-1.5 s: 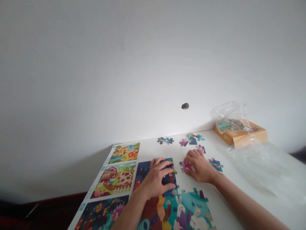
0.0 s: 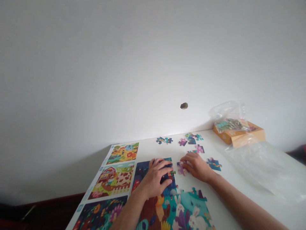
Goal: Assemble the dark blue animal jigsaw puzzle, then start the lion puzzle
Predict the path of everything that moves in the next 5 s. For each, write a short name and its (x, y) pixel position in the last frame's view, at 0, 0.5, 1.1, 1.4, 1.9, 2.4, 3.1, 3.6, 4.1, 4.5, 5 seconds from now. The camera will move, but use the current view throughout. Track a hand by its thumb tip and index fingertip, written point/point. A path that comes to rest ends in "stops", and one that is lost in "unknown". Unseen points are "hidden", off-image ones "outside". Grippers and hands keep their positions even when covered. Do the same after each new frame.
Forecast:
pink and purple puzzle piece: (182, 168) (186, 156) (182, 154) stops
purple and magenta puzzle piece: (199, 149) (199, 149) (199, 149) (199, 149) (199, 148) (192, 150) (187, 163) hidden hidden hidden hidden
dark blue puzzle piece with orange streak: (214, 164) (214, 164) (214, 164) (214, 164) hidden hidden (214, 165) (188, 167) (184, 165) (182, 169) (185, 163)
teal and pink puzzle piece: (191, 154) (191, 154) (191, 154) (191, 154) (191, 154) (191, 154) (191, 154) hidden hidden hidden (197, 150)
left hand: (170, 181)/(175, 171) (170, 181)/(175, 171) (170, 181)/(176, 171) (170, 181)/(176, 171) (170, 181)/(176, 171) (170, 181)/(175, 171) (170, 180)/(175, 171) (170, 180)/(173, 162) (171, 179)/(174, 167) (170, 178)/(172, 165) (170, 178)/(173, 165)
right hand: (183, 163)/(181, 163) (188, 153)/(186, 153) (185, 155)/(181, 153) (184, 156)/(180, 157) (198, 150)/(198, 144) (196, 147)/(195, 144) (214, 171)/(211, 159) (190, 161)/(188, 158) (187, 158)/(183, 154) (188, 157)/(184, 155) (185, 169)/(179, 156)

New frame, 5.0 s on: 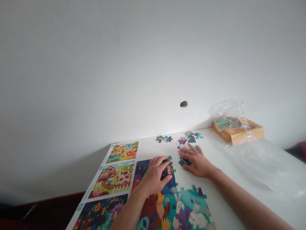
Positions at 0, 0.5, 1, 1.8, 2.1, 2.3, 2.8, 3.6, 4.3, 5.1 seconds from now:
pink and purple puzzle piece: (181, 150) (186, 149) (192, 148) stops
dark blue puzzle piece with orange streak: (185, 162) (190, 160) (196, 158) stops
teal and pink puzzle piece: (197, 148) (203, 150) stops
navy and teal puzzle piece: (160, 139) (160, 139) (160, 138) (176, 143) stops
navy and teal puzzle piece: (168, 139) (168, 139) (168, 138) (176, 136) stops
teal and navy leafy puzzle piece: (198, 135) (198, 135) (198, 135) hidden hidden hidden (200, 134) hidden hidden (207, 136)
teal patterned puzzle piece: hidden hidden hidden hidden hidden hidden hidden (202, 141) (199, 138) (173, 159)
left hand: (170, 176)/(173, 163) (170, 174)/(173, 163) (169, 172)/(171, 163) stops
right hand: (185, 167)/(179, 154) (186, 158)/(179, 151) (160, 148)/(158, 142) (192, 142)/(191, 140) (196, 144)/(192, 138) (195, 144)/(193, 134) (200, 137)/(202, 132) (206, 145)/(199, 135) (198, 140)/(196, 134) (176, 157)/(173, 157)

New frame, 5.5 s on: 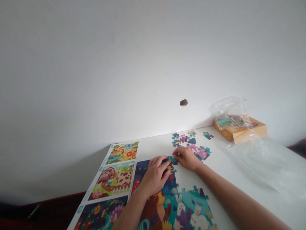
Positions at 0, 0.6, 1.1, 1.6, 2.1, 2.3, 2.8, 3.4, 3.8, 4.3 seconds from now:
dark blue puzzle piece with orange streak: (196, 158) (196, 158) (196, 158) (196, 158) (196, 158) (196, 158) (196, 158) (196, 158) (187, 160) (182, 161)
teal and navy leafy puzzle piece: (208, 135) (208, 135) (208, 135) (206, 135) (175, 152) stops
teal patterned puzzle piece: (173, 160) (176, 159) (187, 148) (199, 145) stops
right hand: (178, 156)/(174, 156) (179, 164)/(179, 155) (192, 143)/(193, 141) (205, 136)/(207, 133) (178, 156)/(175, 151) (182, 155)/(178, 150) (192, 141)/(193, 137) (197, 160)/(198, 154) (192, 165)/(186, 155) (186, 166)/(179, 157)

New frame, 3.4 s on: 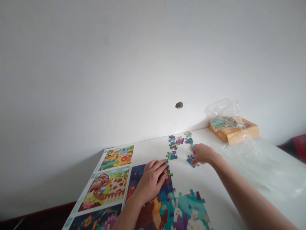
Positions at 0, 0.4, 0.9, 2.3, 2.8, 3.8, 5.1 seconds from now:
dark blue puzzle piece with orange streak: (193, 160) (184, 163) (178, 164) hidden hidden (189, 161) hidden
navy and teal puzzle piece: (172, 139) (172, 139) (172, 139) (172, 139) (172, 139) (172, 139) (172, 146)
left hand: (165, 174)/(170, 165) (165, 174)/(170, 166) (165, 175)/(170, 166) (164, 177)/(171, 167) (169, 178)/(172, 167) (159, 172)/(165, 164) (152, 174)/(161, 163)
right hand: (194, 162)/(195, 157) (189, 168)/(182, 158) (183, 170)/(175, 161) (178, 159)/(172, 156) (177, 157)/(177, 157) (191, 158)/(197, 157) (175, 156)/(172, 151)

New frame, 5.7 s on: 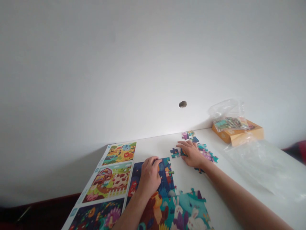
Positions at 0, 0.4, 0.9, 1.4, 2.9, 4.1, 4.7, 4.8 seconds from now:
plain navy puzzle piece: (195, 139) (195, 139) (195, 139) (195, 139) (196, 142) (196, 142) (196, 144) (194, 147)
right hand: (184, 157)/(176, 147) (178, 157)/(173, 151) (204, 150)/(204, 143) (208, 151)/(205, 144) (198, 149)/(197, 147) (212, 146)/(210, 142) (198, 149)/(198, 147) (198, 149)/(198, 146)

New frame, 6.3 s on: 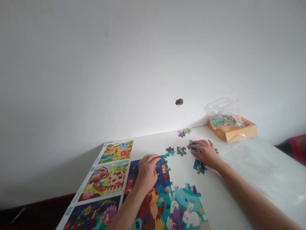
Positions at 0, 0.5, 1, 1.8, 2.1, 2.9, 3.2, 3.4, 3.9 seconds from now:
navy and teal puzzle piece: (181, 151) (181, 151) (179, 153) (175, 156) (172, 158) stops
navy and teal puzzle piece: (170, 151) (170, 151) (171, 144) stops
left hand: (152, 166)/(162, 159) (152, 166)/(162, 159) (152, 166)/(162, 159) (152, 169)/(164, 160) (155, 169)/(166, 160) stops
right hand: (194, 152)/(190, 148) (189, 158)/(185, 154) (183, 152)/(172, 144) (176, 159)/(176, 158) (173, 162)/(172, 159) (174, 164)/(171, 161) (175, 163)/(170, 161) (175, 163)/(170, 160) (176, 164)/(170, 157)

